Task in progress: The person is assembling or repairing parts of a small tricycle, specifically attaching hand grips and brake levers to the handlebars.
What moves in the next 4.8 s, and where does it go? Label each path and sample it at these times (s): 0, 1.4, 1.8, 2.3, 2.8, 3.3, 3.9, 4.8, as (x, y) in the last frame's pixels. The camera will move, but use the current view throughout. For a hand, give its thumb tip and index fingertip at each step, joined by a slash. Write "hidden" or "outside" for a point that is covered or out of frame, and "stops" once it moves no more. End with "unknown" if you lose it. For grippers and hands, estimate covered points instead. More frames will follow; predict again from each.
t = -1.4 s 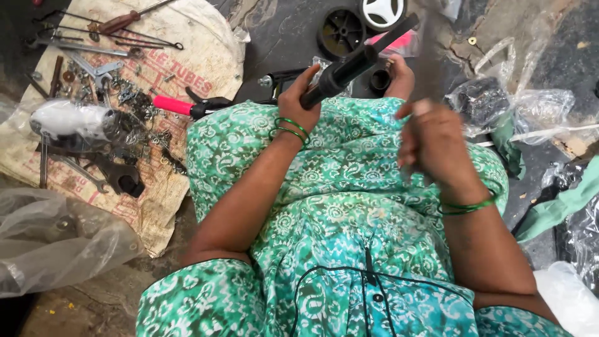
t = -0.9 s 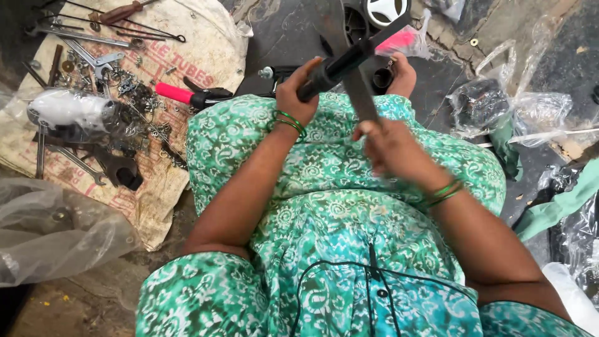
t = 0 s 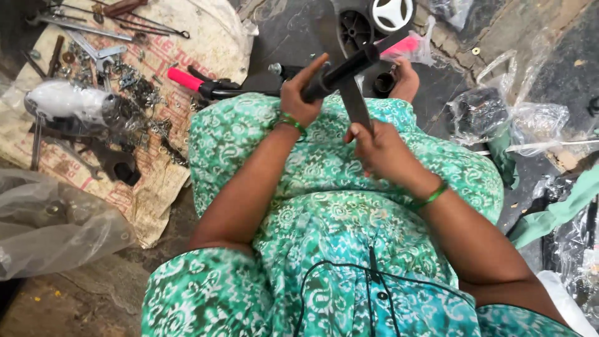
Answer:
black tricycle handlebar with brake levers: (314, 89) (319, 78) (332, 74) (342, 77) (346, 53) (332, 62) (327, 74) (324, 80)
large flat steel wrench: (352, 94) (477, 92) (478, 78) stops
pink rubber hand grip: (401, 47) (401, 47) (401, 47) (421, 50) (433, 107) (504, 89) outside (469, 7)
small clear plastic bag: (410, 48) (410, 48) (448, 37) (451, 34) (458, 106) (377, 112) (351, 88) (351, 88)
left hand: (322, 89)/(325, 53) (346, 87)/(324, 53) (354, 87)/(341, 51) (365, 88)/(355, 52) (382, 107)/(376, 57) (359, 98)/(347, 90) (352, 78)/(347, 46) (350, 81)/(348, 50)
right hand: (355, 124)/(354, 141) (465, 106)/(467, 119) (454, 44)/(452, 41) (427, 56)/(442, 41) (446, 118)/(462, 97) (505, 104)/(519, 93) (438, 10)/outside (487, 10)/outside

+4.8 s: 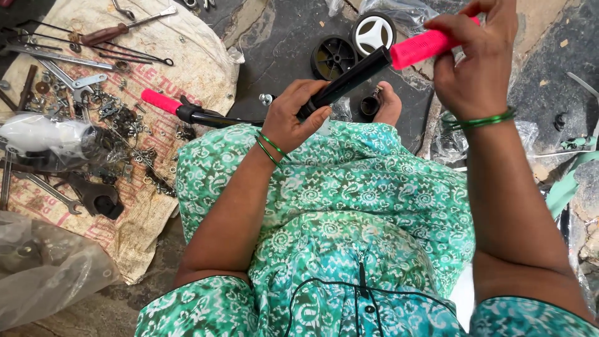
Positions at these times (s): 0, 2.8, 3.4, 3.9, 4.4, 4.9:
black tricycle handlebar with brake levers: (305, 110) (309, 108) (295, 101) (297, 96) stops
large flat steel wrench: (428, 131) (428, 131) (446, 100) (503, 74) (538, 54) (508, 76)
pink rubber hand grip: (432, 43) (354, 77) (339, 61) (351, 41) (351, 40) (343, 42)
left hand: (330, 111)/(326, 82) (338, 113)/(326, 90) (318, 113)/(311, 91) (310, 106)/(312, 98) (307, 106)/(314, 100) (304, 104)/(310, 99)

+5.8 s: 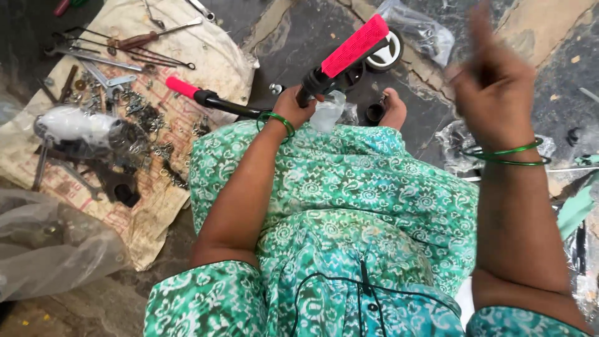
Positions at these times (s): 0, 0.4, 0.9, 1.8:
black tricycle handlebar with brake levers: (305, 95) (305, 84) (301, 78) (301, 77)
large flat steel wrench: (479, 42) (476, 52) (420, 101) hidden
pink rubber hand grip: (355, 45) (356, 32) (352, 26) (350, 18)
left hand: (313, 102)/(319, 97) (320, 95)/(309, 72) (315, 72)/(305, 67) (322, 78)/(305, 67)
right hand: (429, 92)/(432, 61) (437, 93)/(458, 54) (409, 102)/(434, 85) outside

